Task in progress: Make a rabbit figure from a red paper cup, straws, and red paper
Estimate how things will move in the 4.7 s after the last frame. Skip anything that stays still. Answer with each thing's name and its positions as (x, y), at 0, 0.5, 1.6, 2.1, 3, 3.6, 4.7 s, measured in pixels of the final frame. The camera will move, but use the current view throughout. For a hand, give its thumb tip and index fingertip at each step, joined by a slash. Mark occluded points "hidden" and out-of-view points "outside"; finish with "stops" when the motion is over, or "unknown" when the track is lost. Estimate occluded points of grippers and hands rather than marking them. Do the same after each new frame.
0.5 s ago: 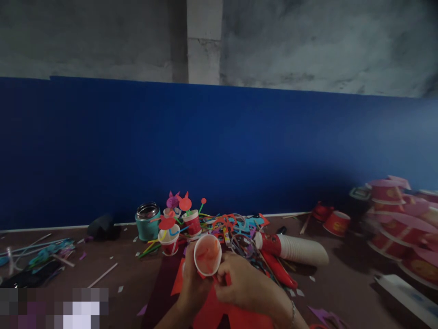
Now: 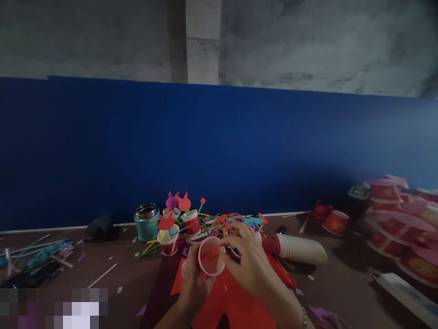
orange straw: (218, 249) hidden (207, 248) (209, 251) (211, 255) (212, 254) (220, 244)
right hand: (228, 251)/(221, 250) (227, 261)/(218, 262) (217, 270)/(210, 275) unknown

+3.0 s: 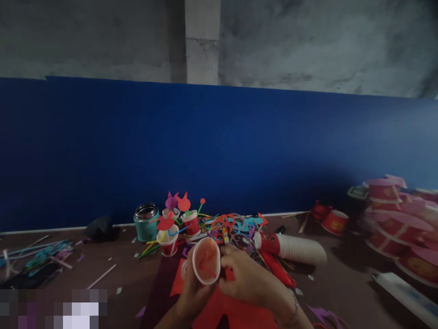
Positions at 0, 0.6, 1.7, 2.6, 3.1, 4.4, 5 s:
red paper cup: (206, 261) (205, 261) (208, 259) (214, 262) (215, 264) stops
orange straw: (211, 256) (211, 254) (220, 244) (219, 246) hidden hidden hidden
left hand: (214, 272)/(204, 244) (214, 273)/(204, 244) (213, 267)/(201, 241) (216, 276)/(210, 245) (215, 278)/(212, 246) (219, 287)/(218, 252) (220, 281)/(215, 250)
right hand: (221, 281)/(214, 285) (220, 280)/(214, 287) (222, 254)/(224, 253) (219, 237)/(216, 237) unknown

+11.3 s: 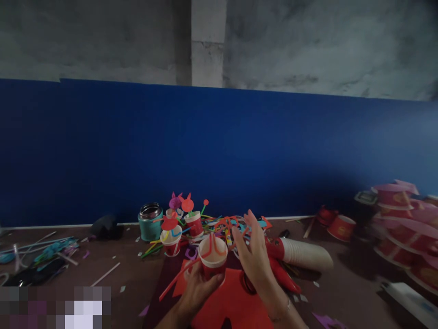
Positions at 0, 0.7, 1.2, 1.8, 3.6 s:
red paper cup: hidden (223, 267) (217, 267) (220, 275) (219, 280)
red-orange straw: hidden (181, 293) (181, 285) (213, 248) hidden
right hand: (234, 229)/(238, 215) (223, 242)/(225, 252) (222, 255)/(211, 248) (230, 272)/(218, 273) (226, 280)/(216, 285)

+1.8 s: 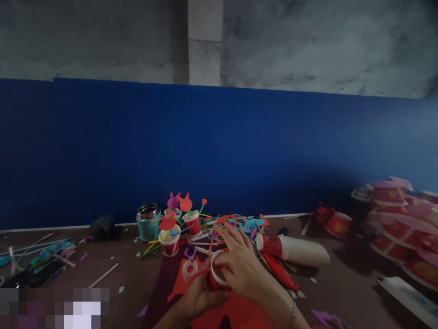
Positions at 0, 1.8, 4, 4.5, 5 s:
red paper cup: (218, 273) (218, 279) (213, 257) (209, 263) (206, 256)
red-orange straw: (211, 247) hidden (179, 258) (186, 253) (178, 244)
right hand: (228, 270)/(216, 272) (224, 278)/(214, 284) (214, 249)/(210, 247) (210, 265)/(210, 253) (208, 252)/(208, 243)

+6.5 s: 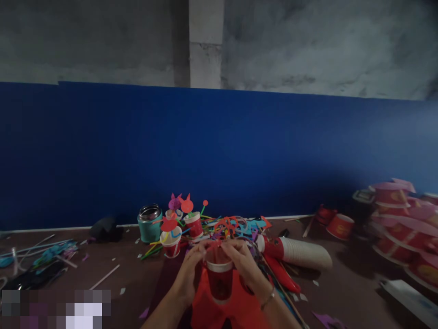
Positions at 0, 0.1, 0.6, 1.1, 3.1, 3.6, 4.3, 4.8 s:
red paper cup: (220, 277) (219, 280) (214, 279) (212, 285) hidden (216, 301) (212, 291) (225, 267)
red-orange straw: (207, 247) (208, 249) (207, 249) (208, 251) hidden (205, 246) (206, 257) (218, 248)
orange straw: (220, 247) (219, 249) (218, 249) (216, 251) hidden (216, 257) (214, 259) (222, 247)
black-handled scissors: (247, 281) hidden hidden hidden (230, 265) (230, 264) (244, 249) (258, 241)
right hand: (220, 241)/(230, 262) (217, 245)/(228, 265) (220, 241)/(228, 260) (216, 243)/(225, 264) (227, 280)/(223, 266) (228, 278)/(227, 271) (232, 250)/(239, 243) (248, 237)/(257, 231)

